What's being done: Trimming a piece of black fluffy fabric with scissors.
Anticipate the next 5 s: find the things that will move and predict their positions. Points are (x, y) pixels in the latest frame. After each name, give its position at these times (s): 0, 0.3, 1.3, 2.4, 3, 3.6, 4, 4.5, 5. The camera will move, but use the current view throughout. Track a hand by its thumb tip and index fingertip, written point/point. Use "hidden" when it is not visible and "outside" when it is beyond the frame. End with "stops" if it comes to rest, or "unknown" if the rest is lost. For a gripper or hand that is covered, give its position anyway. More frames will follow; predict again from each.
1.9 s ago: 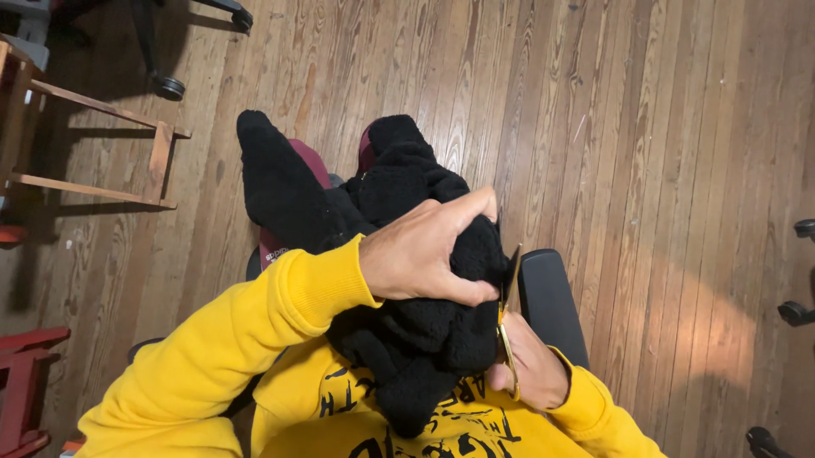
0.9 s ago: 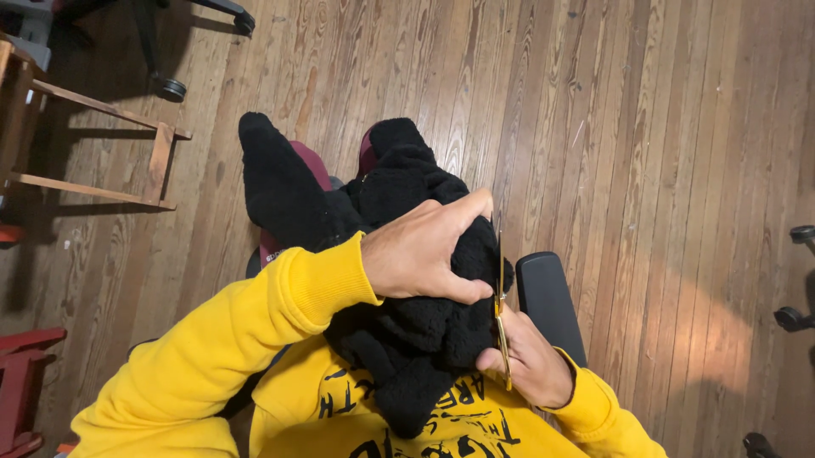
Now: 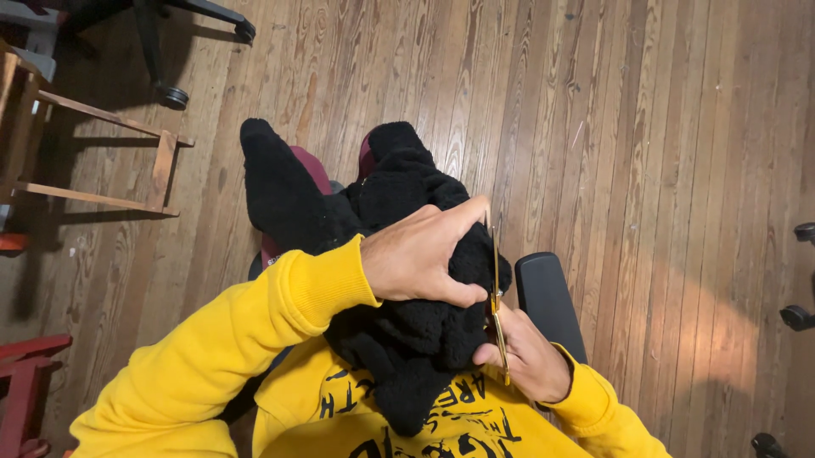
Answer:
black fluffy fabric garment: (407, 307) (408, 309) (409, 311) (408, 287) (403, 302) (405, 297) (423, 289) (425, 285) (428, 291)
gold-handled scissors: (495, 298) (497, 292) (494, 288) (629, 301) (620, 305) (597, 287) (513, 319) (501, 326) (508, 321)
left hand: (482, 298)/(481, 227) (483, 298)/(482, 229) (478, 303)/(492, 234) (424, 242)/(451, 225) (381, 281)/(411, 255) (464, 278)/(453, 202) (485, 271)/(473, 198) (488, 263)/(466, 194) (497, 284)/(463, 186)
right hand: (474, 356)/(458, 296) (479, 355)/(458, 290) (464, 338)/(457, 285) (497, 327)/(551, 284) (502, 348)/(545, 302) (527, 333)/(558, 284) (511, 368)/(515, 366) (489, 367)/(474, 353) (495, 367)/(475, 292)

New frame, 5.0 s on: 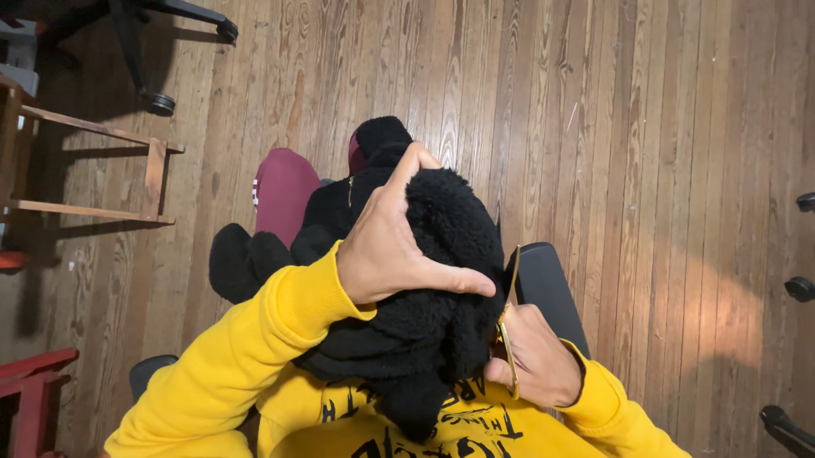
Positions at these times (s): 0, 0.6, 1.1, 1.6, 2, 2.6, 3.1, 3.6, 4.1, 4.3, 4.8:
left hand: (485, 287)/(445, 188) (486, 279)/(448, 195) (485, 276)/(445, 194) (479, 282)/(456, 201) (483, 277)/(447, 196) (485, 271)/(439, 177) (478, 269)/(433, 177) (479, 274)/(439, 181) (476, 283)/(442, 190) (474, 284)/(447, 190) (471, 287)/(448, 194)
right hand: (489, 369)/(468, 291) (486, 372)/(476, 302) (482, 376)/(466, 305) (506, 375)/(467, 290) (500, 379)/(469, 334) (497, 382)/(454, 318) (486, 380)/(450, 306) (486, 378)/(446, 302) (488, 378)/(449, 288) (483, 376)/(445, 306) (484, 377)/(443, 302)

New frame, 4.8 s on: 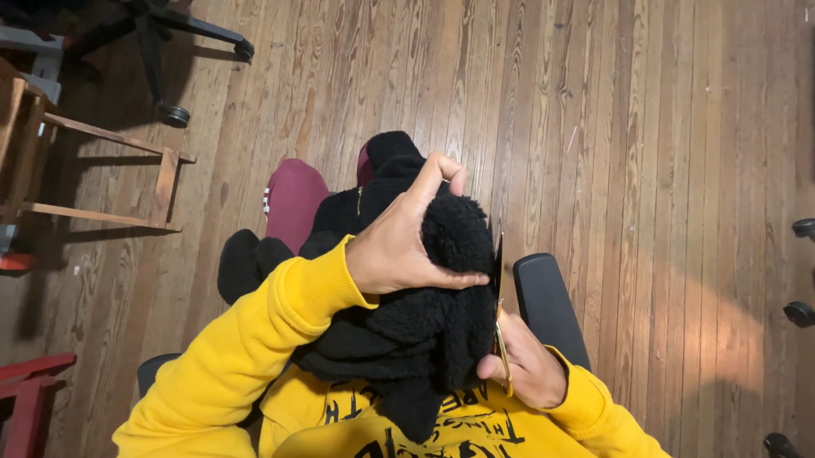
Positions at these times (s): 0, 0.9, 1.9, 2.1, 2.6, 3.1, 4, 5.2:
gold-handled scissors: (498, 307) (609, 330) (506, 322) (506, 319) (499, 313) (496, 303) (653, 317) (602, 413)
left hand: (479, 283)/(459, 195) (479, 293)/(452, 222) (488, 282)/(459, 199) (487, 278)/(458, 199) (476, 278)/(456, 204) (476, 279)/(461, 205) (459, 271)/(458, 212) (447, 290)/(412, 275)
right hand: (489, 371)/(449, 303) (482, 300)/(552, 282) (485, 375)/(458, 325) (483, 369)/(465, 333) (486, 368)/(452, 303) (482, 369)/(452, 299) (502, 301)/(579, 275) (490, 288)/(571, 301)

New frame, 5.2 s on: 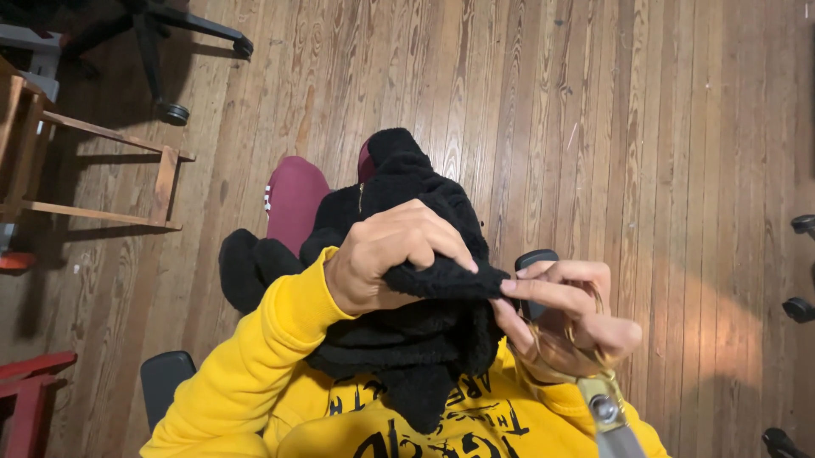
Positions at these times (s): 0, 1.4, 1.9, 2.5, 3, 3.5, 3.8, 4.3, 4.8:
black fluffy fabric garment: (420, 293) (425, 307) (410, 313) (404, 305) (404, 299) (409, 291) stops
gold-handled scissors: (604, 407) (634, 339) (627, 298) (516, 309) (513, 306) (507, 301) (506, 299) (499, 297) (500, 292)
left hand: (449, 286)/(414, 271) (444, 322)/(425, 292) (478, 288)/(453, 229) (497, 281)/(478, 208) (501, 275)/(485, 198) (497, 271)/(483, 198) (496, 274)/(484, 205) (492, 279)/(480, 210) (492, 282)/(481, 211)
right hand: (491, 284)/(573, 296) (482, 322)/(566, 287) (483, 290)/(555, 266) (484, 345)/(472, 302) (499, 365)/(490, 318) (492, 357)/(463, 318) (487, 362)/(462, 309) (482, 352)/(459, 298) (483, 353)/(456, 295)

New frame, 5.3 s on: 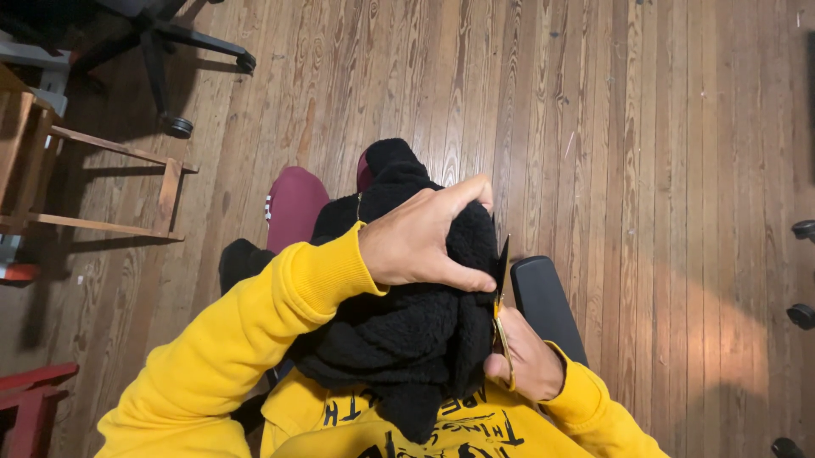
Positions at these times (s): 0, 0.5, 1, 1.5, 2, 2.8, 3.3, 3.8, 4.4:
black fluffy fabric garment: (407, 298) (407, 299) (412, 302) (417, 290) (412, 309) (422, 314) (426, 310) (418, 303) (418, 308)
gold-handled scissors: (497, 307) (495, 298) (615, 260) (660, 335) (623, 331) (515, 305) (510, 305) (506, 318) (500, 306)
left hand: (487, 289)/(481, 216) (485, 288)/(480, 213) (498, 294)/(489, 218) (425, 248)/(429, 215) (482, 292)/(452, 220) (485, 297)/(476, 197) (486, 292)/(474, 199) (482, 286)/(478, 191) (480, 296)/(479, 203)
right hand: (493, 360)/(442, 302) (478, 357)/(456, 299) (571, 309)/(563, 270) (510, 293)/(591, 278) (488, 294)/(564, 281) (483, 355)/(512, 288) (481, 366)/(505, 295) (500, 377)/(466, 314) (476, 365)/(479, 280)

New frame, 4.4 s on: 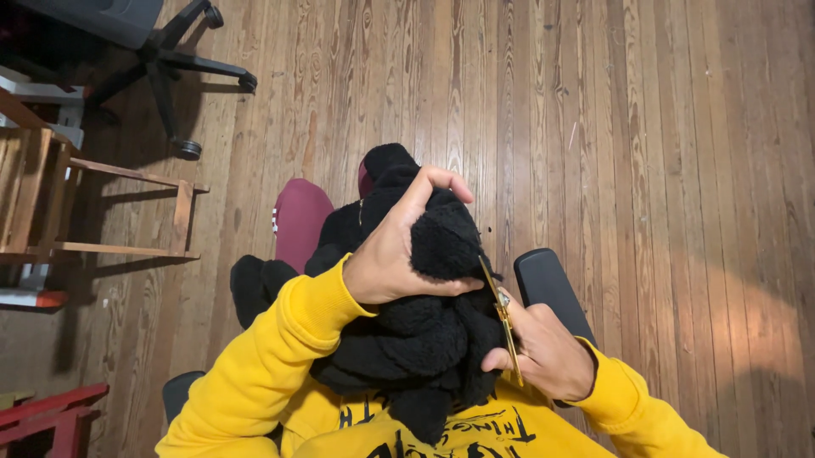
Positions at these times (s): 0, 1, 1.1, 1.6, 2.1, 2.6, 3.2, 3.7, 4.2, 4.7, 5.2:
black fluffy fabric garment: (414, 307) (417, 309) (417, 309) (423, 303) (431, 307) (416, 325) (406, 299) (409, 291) (412, 302) (413, 300) (420, 293)
gold-handled scissors: (502, 302) (499, 299) (502, 299) (615, 259) (582, 225) (581, 246) (584, 259) (573, 245) (561, 255) (563, 247) (570, 228)
left hand: (474, 291)/(467, 200) (478, 296)/(478, 210) (477, 297)/(475, 210) (471, 294)/(467, 223) (432, 280)/(411, 271) (418, 299)/(402, 295) (431, 312)/(389, 269) (429, 305)/(396, 268) (443, 331)/(400, 283) (441, 326)/(391, 279) (457, 317)/(399, 276)
right hand: (479, 361)/(480, 277) (471, 357)/(479, 272) (471, 355)/(478, 267) (536, 302)/(558, 253) (509, 279)/(532, 254) (472, 301)/(519, 264) (468, 304)/(520, 269) (467, 299)/(510, 265) (463, 319)/(504, 286) (471, 319)/(505, 279) (487, 292)/(519, 267)

